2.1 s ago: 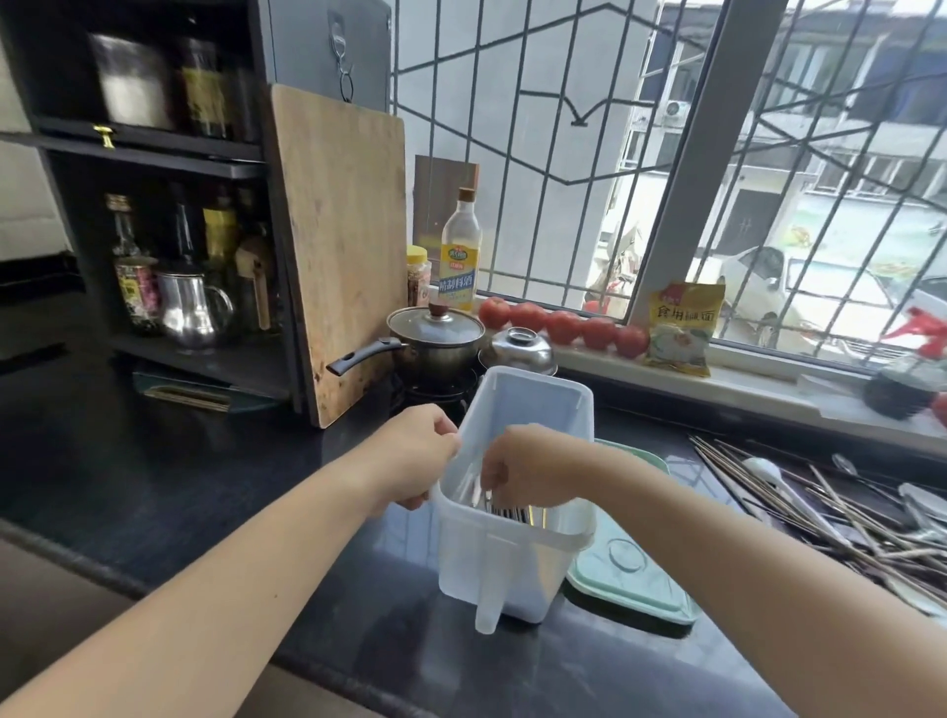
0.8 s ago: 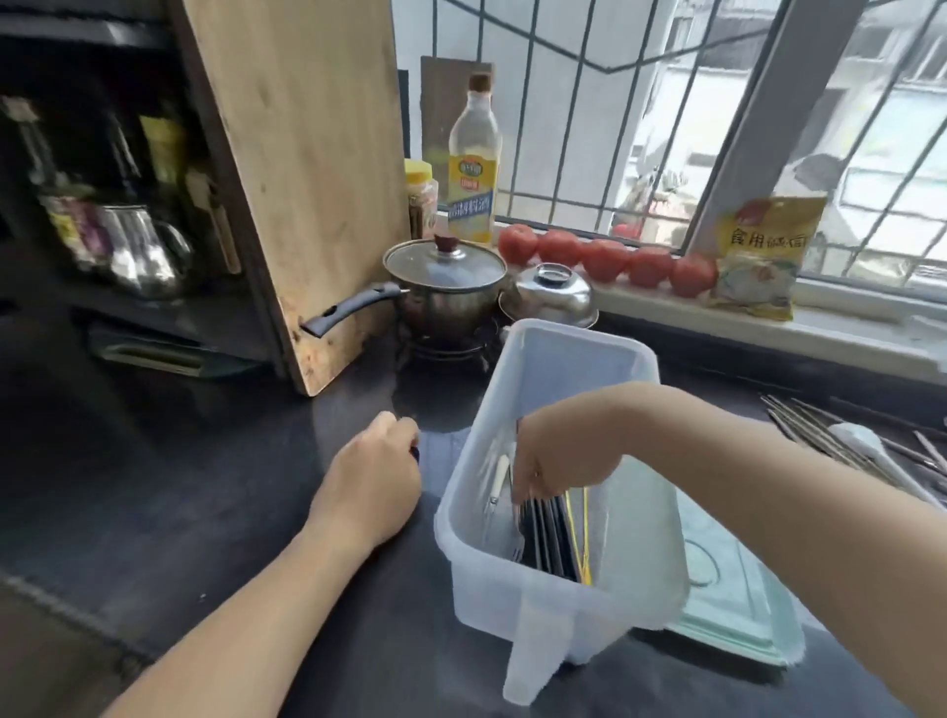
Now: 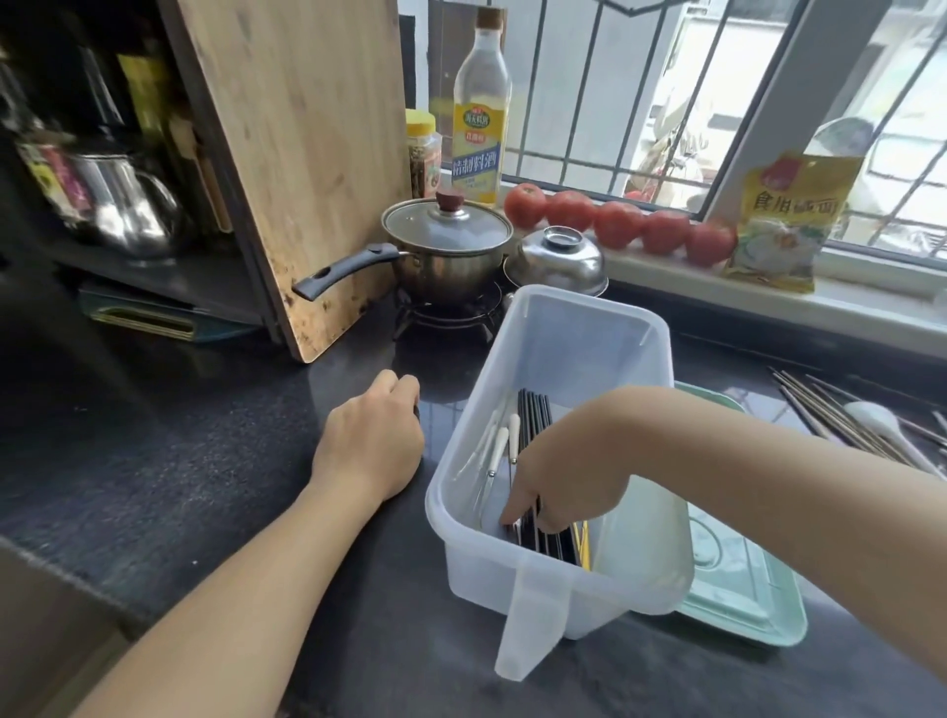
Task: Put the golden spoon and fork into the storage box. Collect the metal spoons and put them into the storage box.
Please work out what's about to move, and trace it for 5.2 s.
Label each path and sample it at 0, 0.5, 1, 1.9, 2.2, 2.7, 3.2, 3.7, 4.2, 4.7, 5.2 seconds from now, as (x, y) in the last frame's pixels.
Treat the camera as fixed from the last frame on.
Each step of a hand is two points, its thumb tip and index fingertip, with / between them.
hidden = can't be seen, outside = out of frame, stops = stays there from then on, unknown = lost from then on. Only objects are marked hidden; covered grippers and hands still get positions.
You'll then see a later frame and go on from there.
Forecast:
metal spoon: hidden hidden hidden outside outside outside outside outside (886, 629) hidden hidden
left hand: (403, 404)/(408, 411) (408, 406)/(418, 413) outside outside outside outside outside outside outside outside (907, 527)/(936, 510)
right hand: (543, 506)/(511, 510) (596, 401)/(580, 410) outside outside outside outside outside outside (944, 552)/(935, 544) outside outside

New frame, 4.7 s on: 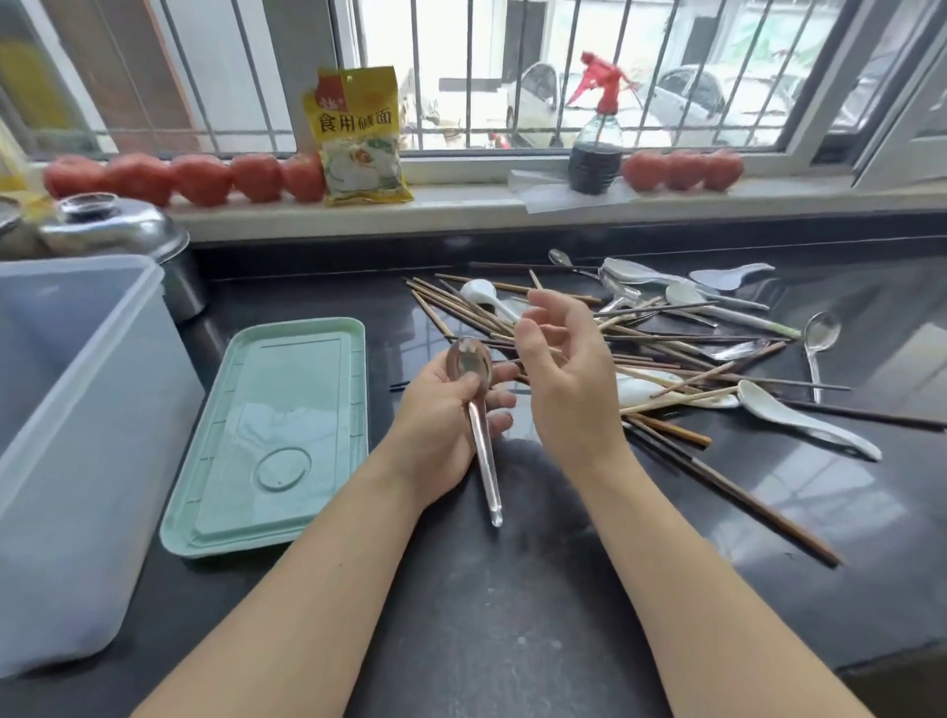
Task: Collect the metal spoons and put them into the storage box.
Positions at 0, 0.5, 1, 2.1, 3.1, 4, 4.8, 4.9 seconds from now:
bunch of metal spoons: (479, 426) (467, 410) (472, 404) (468, 414) (466, 405) (469, 408) stops
metal spoon: (618, 295) (607, 277) (618, 261) (512, 407) hidden hidden hidden hidden
metal spoon: hidden hidden hidden hidden hidden (674, 301) (481, 421) hidden
left hand: (480, 372)/(497, 354) (463, 369)/(471, 346) (469, 360)/(493, 338) (466, 353)/(501, 338) (461, 347)/(478, 337) (466, 353)/(489, 346) (480, 353)/(513, 338) (476, 348)/(513, 330)
right hand: (524, 321)/(524, 299) (625, 279)/(603, 278) (628, 242)/(618, 241) (515, 328)/(511, 325) (649, 302)/(673, 307) (751, 269)/(762, 267) (499, 306)/(497, 337) (497, 315)/(487, 345)

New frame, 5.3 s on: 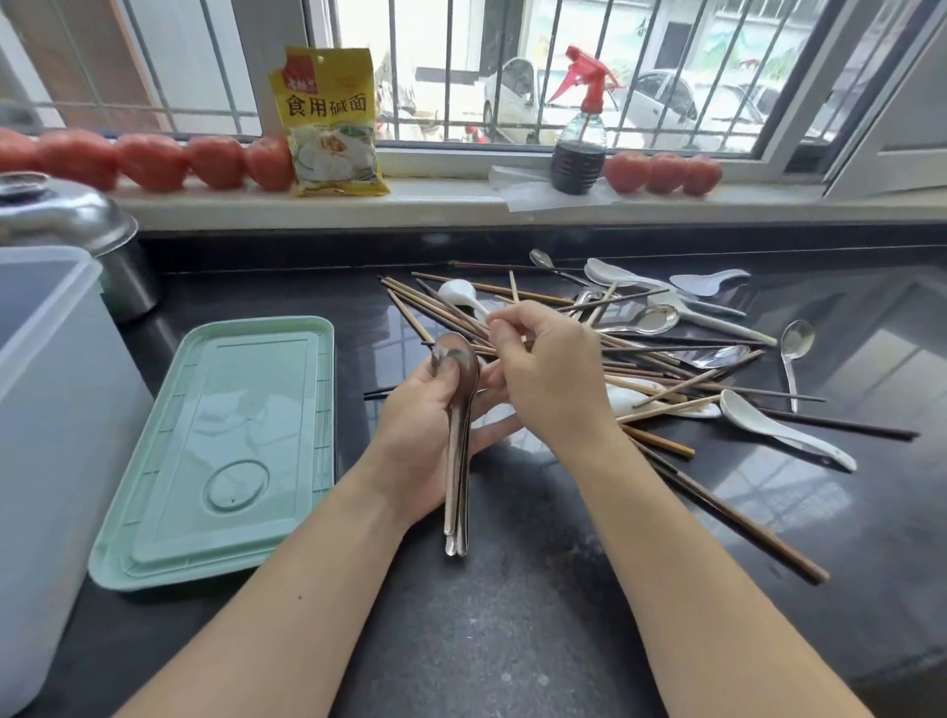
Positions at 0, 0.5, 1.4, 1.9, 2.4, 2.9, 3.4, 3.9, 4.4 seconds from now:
bunch of metal spoons: (457, 437) (450, 436) (459, 440) (460, 443) (446, 442) (444, 438) (456, 444) (457, 447) (417, 415)
metal spoon: (645, 323) (643, 322) (462, 428) hidden hidden hidden hidden hidden hidden
metal spoon: (718, 357) (718, 357) (718, 357) (718, 357) (728, 308) (738, 262) (449, 415) hidden hidden
metal spoon: hidden hidden (579, 305) (579, 305) (579, 305) (579, 305) (579, 305) (579, 305) (569, 322)
left hand: (456, 353)/(496, 357) (444, 352)/(469, 359) (471, 370)/(490, 350) (476, 359)/(509, 351) (462, 360)/(475, 364) (461, 363)/(481, 358) (475, 345)/(515, 343) (483, 382)/(507, 361) (391, 353)/(403, 342)
right hand: (503, 318)/(490, 326) (698, 306)/(709, 303) (478, 328)/(452, 321) (467, 342)/(457, 325) (731, 317)/(745, 306) (823, 213)/(817, 229) (464, 337)/(475, 349) (468, 349)/(480, 337) (577, 271)/(560, 276)

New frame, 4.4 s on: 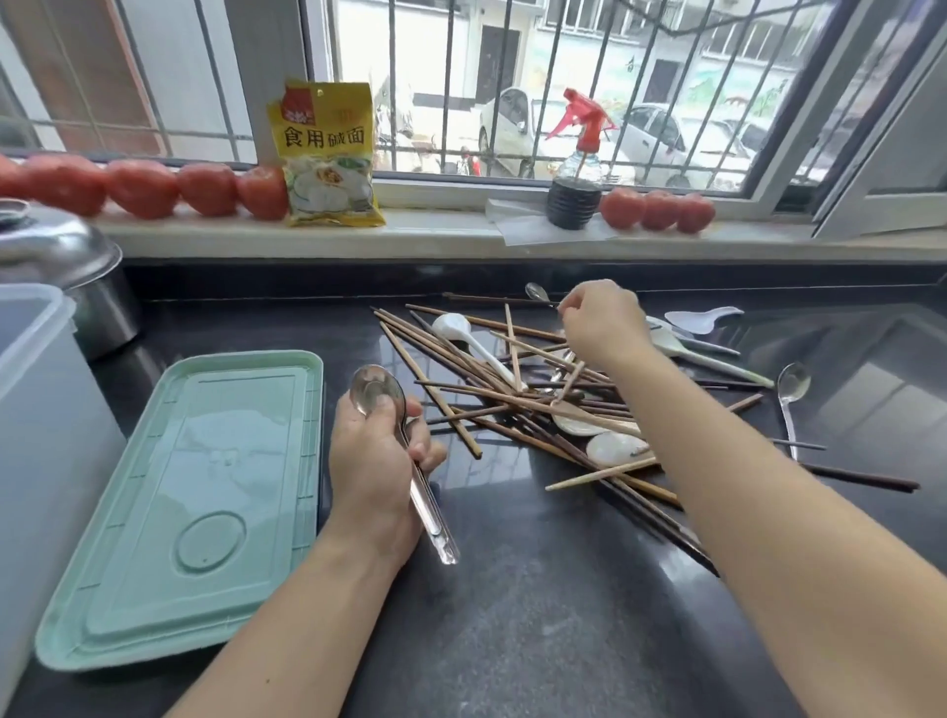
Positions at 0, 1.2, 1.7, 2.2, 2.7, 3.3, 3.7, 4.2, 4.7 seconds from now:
bunch of metal spoons: (408, 462) (424, 462) (437, 480) (439, 475) (426, 469) (415, 474) (421, 474) (451, 489) (442, 487)
metal spoon: (567, 363) (595, 267) (492, 472) (467, 504) (450, 502) hidden hidden hidden hidden
round metal spoon: (787, 400) (787, 400) (787, 400) (787, 400) (787, 400) (787, 400) (787, 400) (805, 386) (817, 341)
left hand: (382, 396)/(396, 384) (412, 389)/(430, 383) (447, 395)/(480, 383) (446, 394)/(471, 362) (412, 388)/(456, 392) (420, 382)/(436, 382) (420, 391)/(439, 389) (471, 397)/(484, 415) (455, 396)/(470, 411)
right hand: (575, 311)/(558, 314) (633, 207)/(623, 215) (501, 380)/(488, 381) (476, 391)/(456, 412) (448, 457)/(438, 418) (432, 480)/(434, 492) (462, 437)/(477, 469) (781, 423)/(789, 410) (810, 385)/(824, 368)

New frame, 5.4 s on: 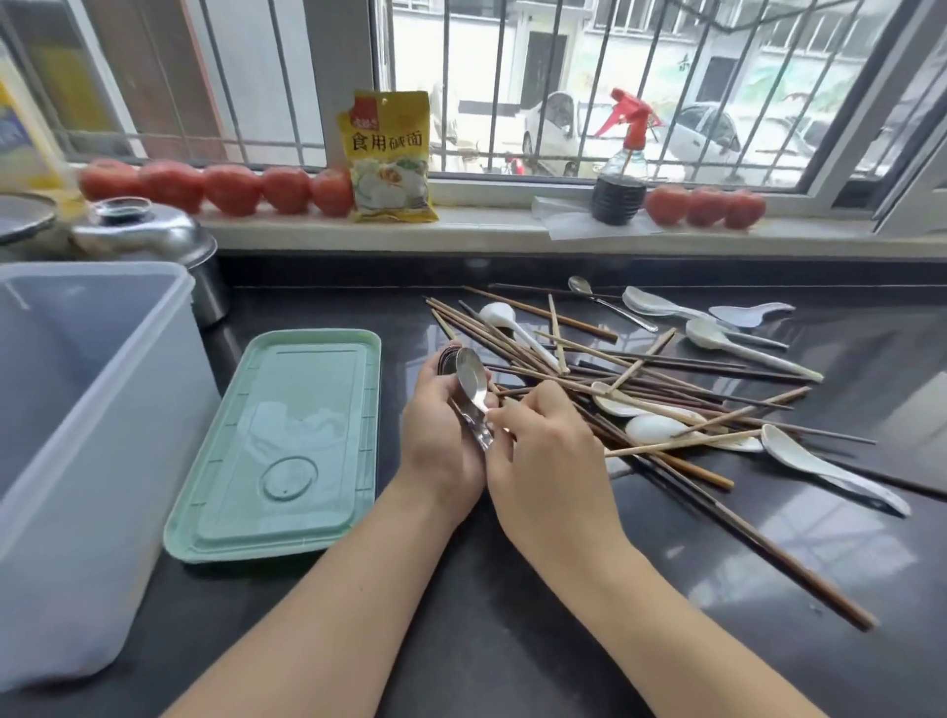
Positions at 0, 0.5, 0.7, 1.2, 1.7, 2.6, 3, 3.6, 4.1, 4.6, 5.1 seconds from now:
bunch of metal spoons: (465, 403) (480, 440) (481, 439) (499, 465) (477, 443) (472, 440) (484, 452) (447, 453) (397, 593) hidden outside
round metal spoon: (478, 394) (483, 433) hidden hidden hidden hidden hidden hidden hidden hidden hidden
small slender metal spoon: (607, 302) (607, 302) (607, 302) (607, 302) (607, 302) (639, 285) (513, 409) (447, 434) hidden hidden hidden
left hand: (469, 374)/(476, 348) (481, 366)/(486, 359) (490, 376)/(496, 370) (524, 366)/(577, 393) (461, 351)/(490, 366) (453, 353)/(484, 362) (444, 369)/(467, 378) (399, 377)/(433, 385) (373, 473)/(399, 497) unknown
right hand: (497, 428)/(489, 430) (593, 376)/(569, 389) (550, 387)/(533, 377) (543, 386)/(534, 357) (528, 321)/(510, 337) (652, 271)/(642, 274) (551, 446)/(522, 414) (485, 496)/(457, 463) (462, 588)/(449, 580) unknown

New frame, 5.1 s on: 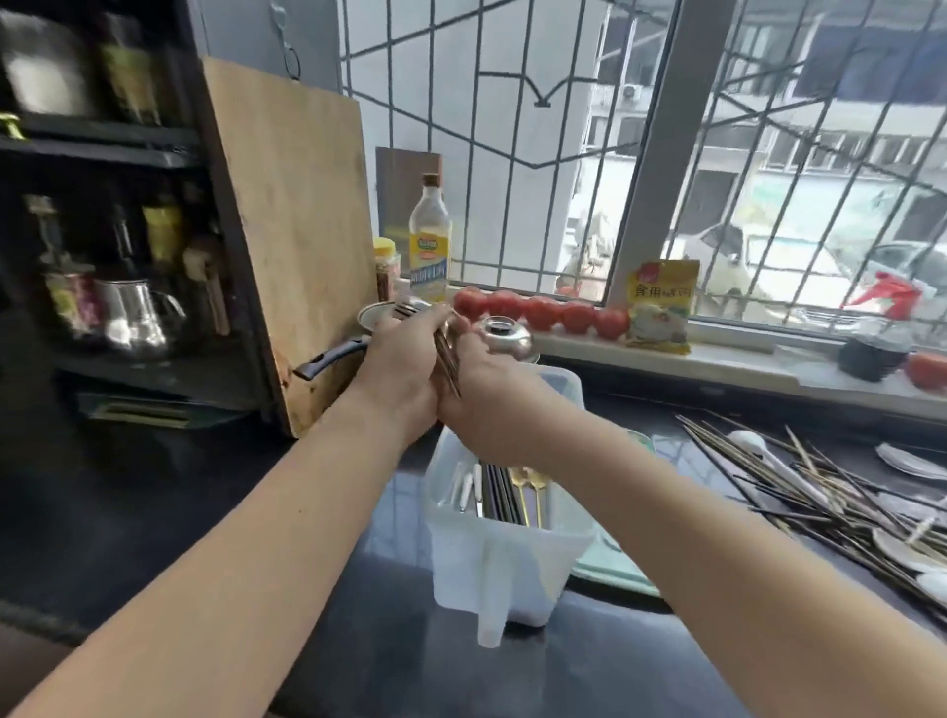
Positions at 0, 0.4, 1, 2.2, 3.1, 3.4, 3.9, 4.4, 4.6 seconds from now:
bunch of metal spoons: (441, 348) (492, 401) (492, 422) (487, 417) (454, 344) (476, 335) (461, 433) stops
left hand: (447, 312)/(453, 308) (534, 367)/(531, 344) (539, 368)/(541, 347) (537, 353)/(525, 339) (476, 336)/(451, 314) (487, 341)/(488, 325) (460, 330)/(448, 321) (473, 331)/(464, 318) (481, 332)/(471, 318)
right hand: (445, 393)/(451, 358) (504, 323)/(494, 352) (547, 323)/(543, 342) (503, 322)/(503, 350) (505, 414)/(517, 419) (521, 357)/(533, 367) (508, 469)/(509, 470) (539, 473)/(551, 481) (531, 427)/(537, 430)

